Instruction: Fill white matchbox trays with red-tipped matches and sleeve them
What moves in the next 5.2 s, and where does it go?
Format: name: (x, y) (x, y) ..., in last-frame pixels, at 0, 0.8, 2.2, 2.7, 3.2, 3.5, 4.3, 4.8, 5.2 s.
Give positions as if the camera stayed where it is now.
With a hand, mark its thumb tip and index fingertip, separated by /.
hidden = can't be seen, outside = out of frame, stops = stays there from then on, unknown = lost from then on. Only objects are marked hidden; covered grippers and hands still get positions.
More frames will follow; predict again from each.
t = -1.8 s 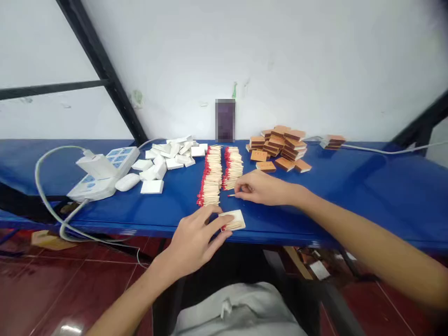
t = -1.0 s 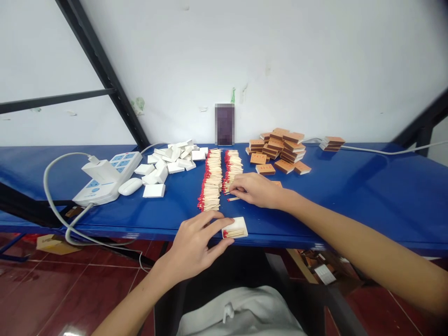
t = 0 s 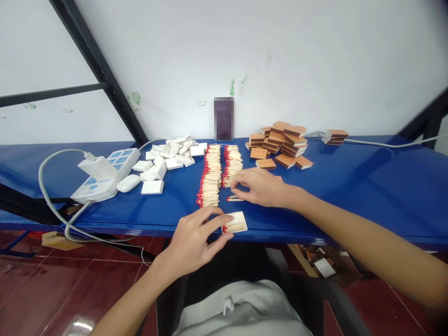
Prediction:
right hand: (234, 189)/(234, 193) (233, 185)/(233, 189) (233, 183)/(234, 188) (235, 185)/(237, 189) (239, 188)/(239, 190) (239, 195)/(241, 196) (244, 186)/(241, 187) (235, 185)/(235, 189) (234, 186)/(238, 189)

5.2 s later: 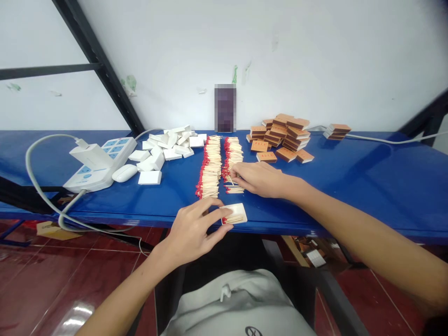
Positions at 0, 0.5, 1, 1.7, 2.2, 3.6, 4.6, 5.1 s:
small bunch of red-tipped matches: (235, 190) (235, 190) (235, 190) (233, 189) (237, 193) (237, 197) (231, 209) hidden
left hand: (227, 224)/(231, 214) (228, 224)/(231, 213) (227, 224)/(231, 215) (228, 225)/(232, 212) (228, 224)/(231, 206) (226, 221)/(226, 197) (228, 224)/(214, 224) (224, 218)/(231, 211)
right hand: (234, 178)/(237, 181) (246, 170)/(248, 171) (240, 184)/(246, 188) (236, 191)/(244, 192) (236, 198)/(243, 195) (243, 204)/(242, 202) (243, 198)/(244, 201) (247, 195)/(250, 197)

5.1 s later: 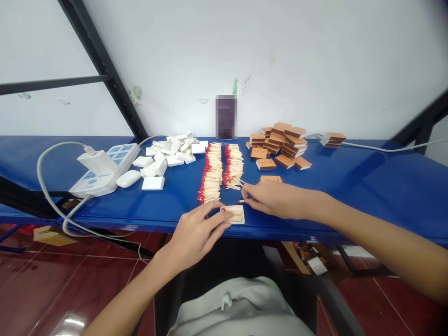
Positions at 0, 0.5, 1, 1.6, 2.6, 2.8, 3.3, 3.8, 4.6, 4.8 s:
single red-tipped match: (243, 201) (231, 208) hidden hidden hidden hidden hidden hidden hidden hidden
small bunch of red-tipped matches: hidden hidden (233, 185) (239, 196) (239, 195) (238, 197) stops
right hand: (248, 201)/(251, 203) (236, 206)/(238, 208) (236, 187)/(242, 191) (245, 196)/(239, 194) (245, 192)/(245, 196) (247, 186)/(250, 189) (237, 196)/(244, 200) (238, 194)/(240, 198) (242, 196)/(248, 197) (241, 199)/(249, 199)

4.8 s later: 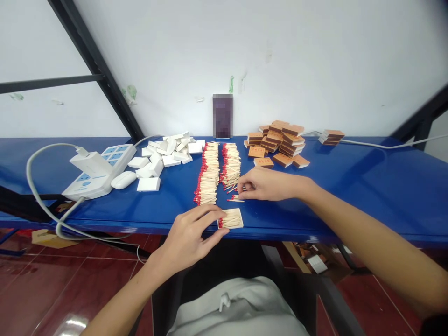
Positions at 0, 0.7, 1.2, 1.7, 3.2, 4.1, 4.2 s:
right hand: (237, 199)/(246, 199) (236, 200)/(243, 200) (236, 200)/(240, 199) (231, 200)/(240, 198) (240, 195)/(242, 197) (241, 190)/(235, 190) (239, 187)/(232, 189)

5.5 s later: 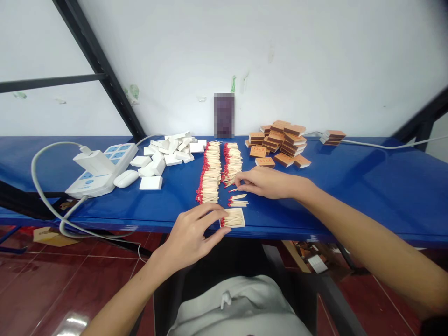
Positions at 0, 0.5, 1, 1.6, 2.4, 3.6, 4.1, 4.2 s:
small bunch of red-tipped matches: (238, 202) (238, 202) (238, 202) (237, 200) (235, 198) (229, 215) stops
right hand: (240, 188)/(240, 191) (237, 189)/(237, 191) (239, 191)/(243, 196) (238, 204)/(242, 201) (238, 199)/(243, 201) (233, 213)/(238, 217) (233, 216)/(241, 219) (231, 219)/(243, 215)

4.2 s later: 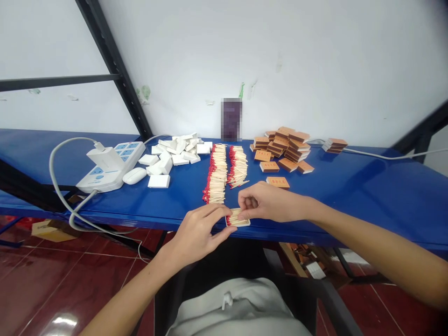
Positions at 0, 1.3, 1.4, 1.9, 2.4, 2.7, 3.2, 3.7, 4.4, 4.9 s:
left hand: (234, 228)/(234, 218) (233, 227)/(236, 214) (233, 226)/(237, 214) (234, 226)/(236, 215) (233, 226)/(236, 214) (233, 227)/(235, 215) (233, 226)/(235, 215) (234, 226)/(236, 213) (234, 226)/(237, 208) (234, 226)/(237, 209)
right hand: (239, 218)/(250, 215) (255, 186)/(256, 190) (258, 186)/(257, 190) (258, 187)/(258, 191) (255, 187)/(255, 191) (253, 185)/(254, 187) (250, 190)/(254, 193) (246, 194)/(252, 195) (243, 184)/(242, 186) (246, 186)/(246, 189)

